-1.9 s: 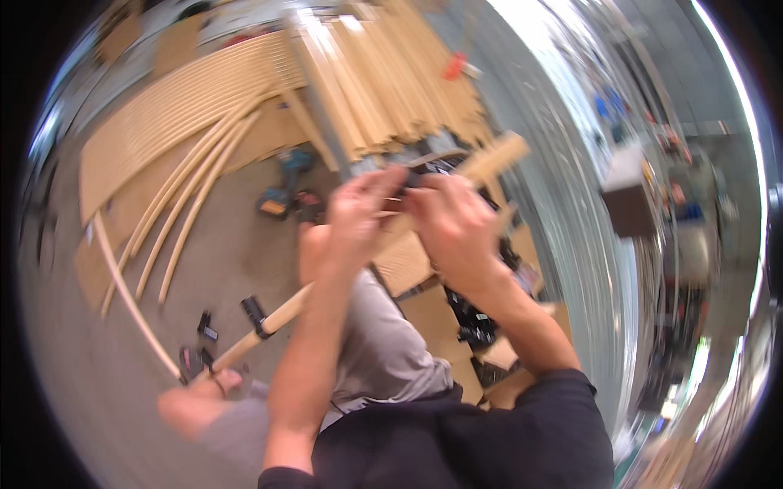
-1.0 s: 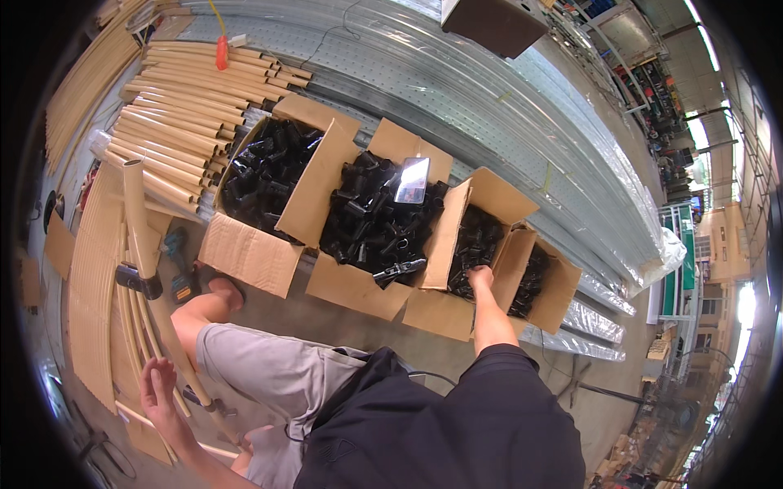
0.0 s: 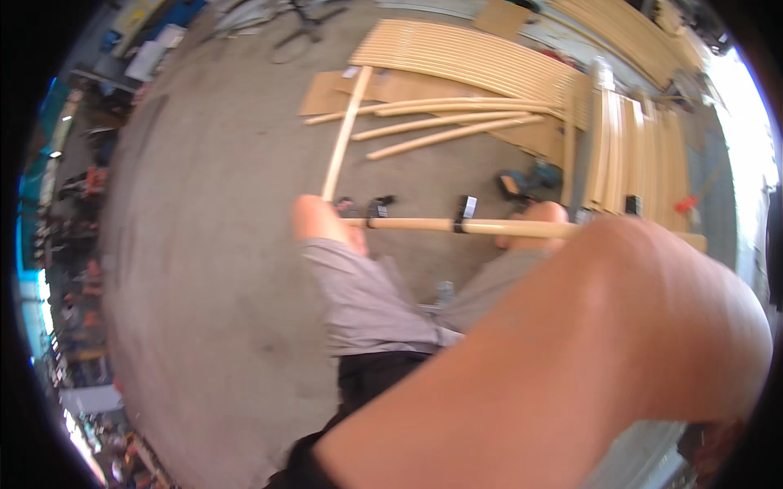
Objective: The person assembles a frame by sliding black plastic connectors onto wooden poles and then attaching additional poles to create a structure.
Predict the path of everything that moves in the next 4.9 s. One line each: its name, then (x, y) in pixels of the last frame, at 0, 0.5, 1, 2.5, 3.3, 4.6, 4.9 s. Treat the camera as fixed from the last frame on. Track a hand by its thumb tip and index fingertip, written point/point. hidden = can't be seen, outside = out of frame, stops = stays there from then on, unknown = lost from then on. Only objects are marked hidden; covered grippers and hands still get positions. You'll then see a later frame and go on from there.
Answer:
black pipe connector: hidden (577, 287) (508, 258) (510, 265) (525, 271) (578, 259) (579, 300)
left hand: (613, 390)/(628, 372) (557, 281)/(571, 275) (506, 276)/(513, 271) (497, 269)/(509, 276) (494, 263)/(510, 265) (537, 247)/(548, 245) (545, 274)/(557, 273)
right hand: (598, 375)/(608, 361) (562, 303)/(580, 283) (517, 282)/(528, 273) (518, 274)/(523, 276) (532, 293)/(541, 292) (569, 296)/(583, 291) (586, 348)/(599, 344)

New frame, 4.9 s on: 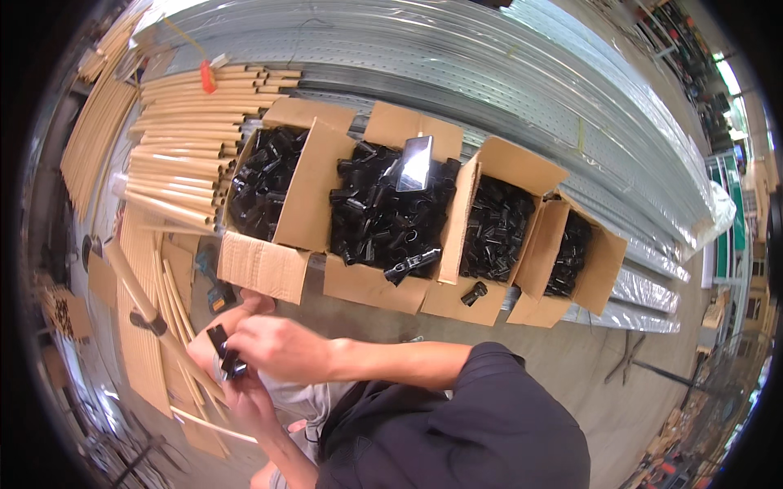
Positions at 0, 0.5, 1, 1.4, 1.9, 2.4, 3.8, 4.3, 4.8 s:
black pipe connector: (226, 353) (260, 354) (263, 354) (263, 354) (265, 352) (266, 353) (276, 350) stops
smartphone: (415, 164) (415, 164) (428, 165) (424, 162) (427, 160) (401, 171) (392, 170) stops
left hand: (228, 373)/(228, 351) (246, 370)/(255, 354) (249, 369)/(259, 354) (248, 368)/(260, 355) (249, 367)/(261, 353) (251, 367)/(263, 353) (257, 364)/(268, 349) stops
right hand: (253, 358)/(243, 345) (454, 182)/(448, 179) (446, 141)/(444, 153) (438, 139)/(437, 150) (442, 140)/(436, 152) (419, 150)/(421, 166) (372, 198)/(392, 211) (375, 196)/(395, 211) (369, 203)/(394, 216)

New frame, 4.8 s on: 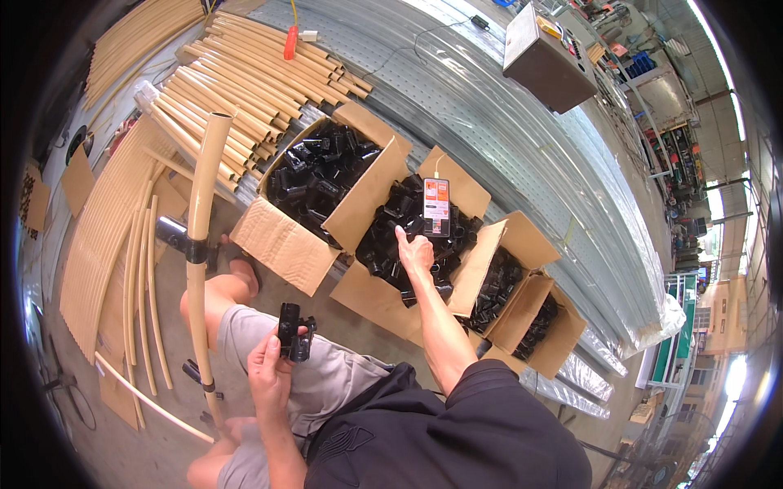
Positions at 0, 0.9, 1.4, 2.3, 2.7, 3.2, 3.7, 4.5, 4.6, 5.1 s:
black pipe connector: (295, 333) (295, 334) (302, 342) (273, 359) (238, 343) (203, 285) (204, 243) (199, 251) (202, 251) (201, 261)
left hand: (268, 339)/(284, 325) (270, 340)/(286, 327) (275, 346)/(290, 332) (248, 371)/(259, 350) (223, 360)/(235, 342) (186, 304)/(190, 291) (200, 258)/(206, 245) (188, 260)/(211, 247) (185, 259)/(214, 246) (218, 296)/(206, 255)
right hand: (398, 228)/(410, 247) (419, 238)/(429, 222) (417, 248)/(423, 240) (292, 382)/(269, 350) (272, 321)/(266, 303) (278, 293)/(277, 284) (278, 293)/(269, 277) (215, 284)/(229, 258) (211, 280)/(226, 253) (216, 282)/(218, 256)

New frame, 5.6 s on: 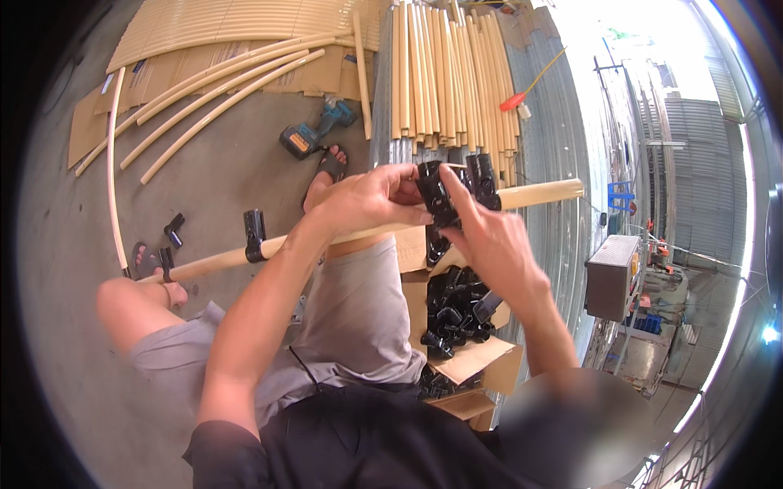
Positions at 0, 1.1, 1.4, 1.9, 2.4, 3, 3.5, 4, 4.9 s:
black pipe connector: (436, 194) (434, 193) (436, 193) (435, 192) (423, 195) (434, 189) (431, 189) (437, 177) (456, 182)
left hand: (430, 220)/(443, 189) (424, 213)/(435, 190) (428, 217)/(439, 190) (431, 206)/(438, 189) (424, 204)/(430, 188) (426, 203)/(437, 193) (426, 201)/(437, 194) (430, 188)/(439, 176) (458, 169)/(445, 186)
right hand: (447, 228)/(451, 166) (447, 218)/(439, 172) (448, 222)/(437, 156) (488, 265)/(465, 230) (476, 256)/(479, 239) (451, 223)/(443, 205) (449, 227)/(440, 200) (453, 217)/(446, 207) (472, 195)/(472, 187)

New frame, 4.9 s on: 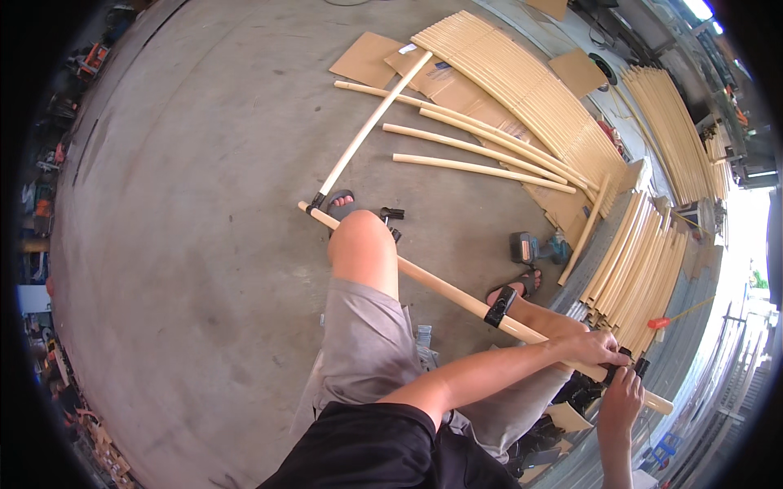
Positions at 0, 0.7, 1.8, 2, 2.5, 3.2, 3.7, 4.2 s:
black pipe connector: (615, 364) (615, 355) (619, 353) (621, 353) (623, 362) (632, 364) (621, 351) (620, 362)
long beige pole with connectors: (514, 328) (512, 329) (511, 327) (514, 329) (518, 331) (518, 328) (519, 310) (518, 308)
left hand: (626, 359)/(605, 362) (619, 354)/(602, 359) (604, 340)/(595, 351) (604, 336)/(597, 347) (606, 339)/(597, 351) (596, 319)/(588, 331) (578, 276)/(580, 280) (588, 270)/(581, 281)
right hand: (616, 378)/(621, 374) (606, 376)/(612, 373) (595, 375)/(606, 367) (597, 371)/(608, 364) (592, 378)/(604, 369) (594, 370)/(602, 369) (591, 355)/(601, 352) (593, 370)/(593, 374)

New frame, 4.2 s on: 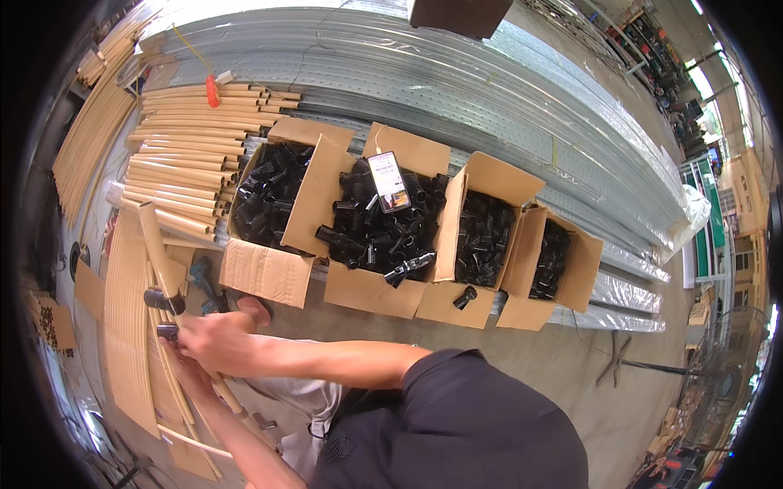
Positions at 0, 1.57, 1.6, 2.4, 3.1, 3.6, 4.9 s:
black pipe connector: hidden (295, 364) (288, 369) (256, 394) (258, 412) (269, 425) (265, 452)
left hand: (165, 340)/(178, 324) (308, 394)/(278, 367) (302, 396)/(273, 372) (264, 408)/(257, 394) (266, 426)/(260, 411) (276, 430)/(273, 416) (255, 453)/(249, 443)
right hand: (197, 346)/(201, 333) (300, 343)/(293, 340) (294, 350)/(286, 346) (258, 392)/(255, 379) (265, 408)/(259, 404) (270, 422)/(253, 429) (287, 449)/(269, 448)

